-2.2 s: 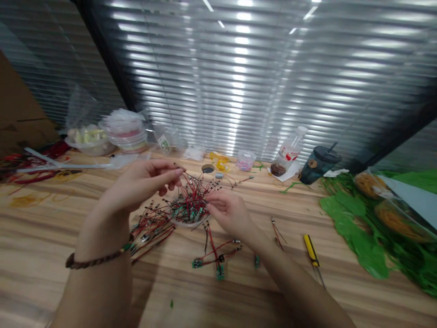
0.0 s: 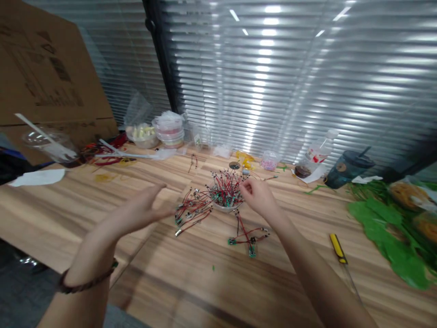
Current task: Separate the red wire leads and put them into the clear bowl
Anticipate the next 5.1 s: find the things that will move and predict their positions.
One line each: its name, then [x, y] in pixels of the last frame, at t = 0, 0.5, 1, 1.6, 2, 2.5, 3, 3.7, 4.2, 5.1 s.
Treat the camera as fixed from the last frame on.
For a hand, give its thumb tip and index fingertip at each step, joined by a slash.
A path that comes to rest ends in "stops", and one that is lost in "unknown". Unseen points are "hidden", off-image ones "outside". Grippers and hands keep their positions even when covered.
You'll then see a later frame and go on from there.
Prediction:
large bunch of red wire leads: [192, 210] [191, 214] [233, 267] [283, 245] [265, 252] [269, 244] stops
small bunch of red wire leads: [247, 238] [245, 229] [295, 243] [307, 242] [317, 241] stops
red wire lead: hidden hidden [224, 221] [224, 221] [227, 222] [220, 184] [207, 185] [214, 175] [216, 169] [205, 151]
left hand: [175, 208]/[167, 188] [186, 237]/[182, 212] [217, 293]/[224, 259] [272, 260]/[276, 233] [215, 227]/[213, 229] [227, 189]/[214, 194] [212, 176]/[206, 184] [223, 167]/[217, 175] [221, 168]/[219, 166] [210, 145]/[204, 140]
right hand: [242, 186]/[242, 191] [238, 272]/[227, 251] [286, 278]/[276, 251] [303, 245]/[293, 236] [267, 235]/[260, 235] [270, 252]/[263, 241] [275, 265]/[262, 250] stops

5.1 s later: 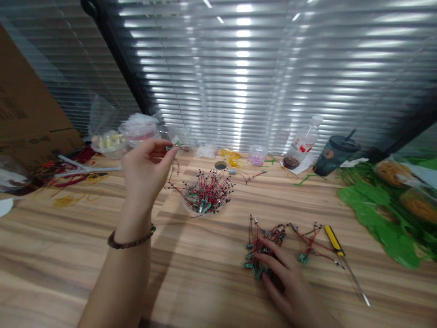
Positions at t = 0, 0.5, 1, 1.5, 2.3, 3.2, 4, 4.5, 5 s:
large bunch of red wire leads: [263, 247] [263, 247] [263, 247] [263, 247] [274, 239] [285, 236] stops
red wire lead: [175, 158] [196, 196] [207, 197] hidden hidden hidden hidden hidden hidden
red wire lead: hidden hidden hidden hidden hidden hidden [274, 235] [214, 177] [213, 195]
left hand: [179, 150]/[174, 144] [195, 203]/[206, 186] [207, 201]/[197, 204] [219, 191]/[202, 201] [262, 233]/[256, 235] [208, 202]/[192, 205] [277, 238]/[265, 248] [220, 182]/[210, 190] [218, 195]/[206, 199]
right hand: [268, 274]/[255, 257] [269, 274]/[255, 257] [269, 274]/[255, 256] [279, 260]/[273, 257] [295, 265]/[286, 249] [272, 265]/[275, 271] [282, 258]/[285, 263] [285, 259]/[289, 269] [299, 256]/[302, 265]

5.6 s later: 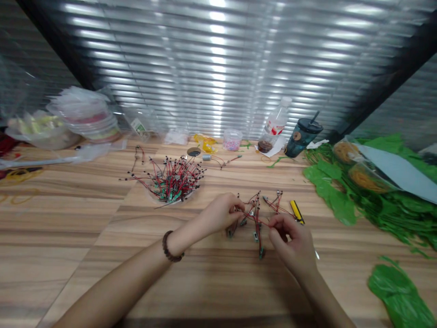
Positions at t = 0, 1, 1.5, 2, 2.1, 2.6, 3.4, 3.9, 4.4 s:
red wire lead: [257, 219] [246, 205] [194, 179] hidden hidden hidden hidden hidden hidden
red wire lead: hidden [223, 215] [223, 215] [223, 215] [223, 215] [225, 210] [32, 93] [113, 108] [163, 132]
left hand: [243, 215]/[248, 216] [244, 191]/[243, 191] [192, 163]/[194, 166] unknown
right hand: [272, 229]/[269, 231] [257, 226]/[257, 225] [258, 225]/[257, 222] [257, 226]/[254, 226] [257, 226]/[254, 227] [257, 228]/[254, 229] [256, 233]/[252, 234] stops

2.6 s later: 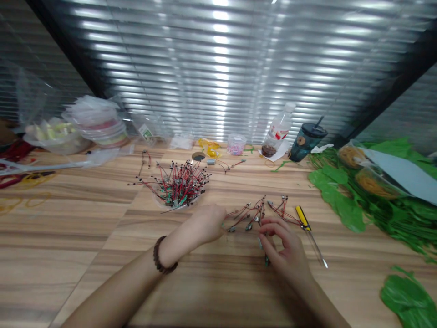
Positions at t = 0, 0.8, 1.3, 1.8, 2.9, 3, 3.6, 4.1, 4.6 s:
red wire lead: [230, 215] [55, 105] [126, 117] [171, 138] [167, 149] [160, 152] [179, 181] hidden hidden
red wire lead: hidden hidden hidden hidden hidden hidden [261, 220] [255, 207] [251, 213]
left hand: [222, 224]/[222, 224] [72, 151]/[57, 141] [127, 152]/[118, 147] [160, 160]/[156, 157] [166, 175]/[153, 180] [164, 176]/[151, 184] [188, 186]/[171, 193] [252, 221]/[246, 224] [260, 225]/[255, 226]
right hand: [263, 234]/[260, 235] [262, 239]/[258, 240] [261, 238]/[258, 240] [262, 239]/[258, 239] [261, 239]/[257, 240] [261, 239]/[257, 240] [261, 242]/[262, 243] [265, 238]/[264, 235] [262, 243]/[260, 242]

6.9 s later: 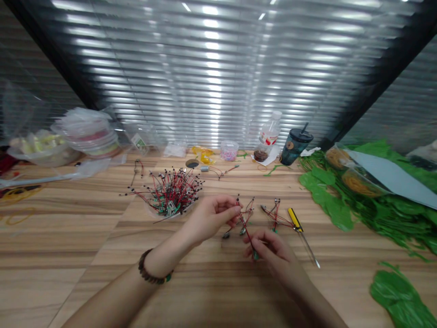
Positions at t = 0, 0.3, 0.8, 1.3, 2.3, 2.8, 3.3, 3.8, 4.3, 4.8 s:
red wire lead: [247, 229] [244, 224] [184, 177] [176, 189] hidden hidden hidden hidden hidden hidden
red wire lead: [247, 219] [247, 219] [250, 218] [257, 218] [242, 225] [223, 208] [174, 177] [180, 190] [180, 195] [185, 198]
left hand: [245, 211]/[242, 213] [242, 207]/[240, 211] [188, 172]/[188, 173] [181, 185]/[173, 186] [244, 210]/[239, 218] [225, 194]/[221, 204] [168, 166]/[167, 173] [173, 169]/[173, 178] [181, 175]/[178, 183] [185, 179]/[181, 188]
right hand: [252, 241]/[252, 249] [259, 233]/[253, 238] [250, 243]/[243, 236] [263, 236]/[262, 231] [246, 245]/[241, 248] [255, 254]/[255, 261] [245, 252]/[240, 233] [213, 248]/[224, 274] unknown

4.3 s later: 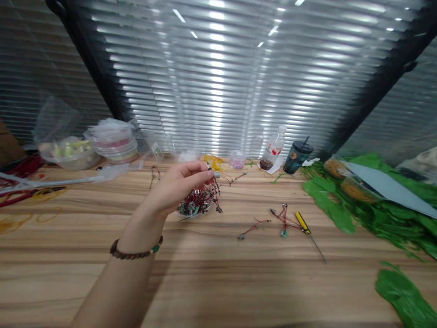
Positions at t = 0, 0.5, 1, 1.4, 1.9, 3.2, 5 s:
red wire lead: [215, 190] [217, 194] [203, 186] [186, 180] [198, 184] hidden hidden
red wire lead: [253, 227] [253, 227] [254, 226] [259, 214] [274, 218] [270, 220] [239, 186]
left hand: [218, 174]/[211, 182] [219, 178]/[211, 186] [205, 181]/[196, 189] [194, 168]/[188, 180] [206, 176]/[198, 182] [257, 222]/[261, 224] [225, 197]/[219, 193]

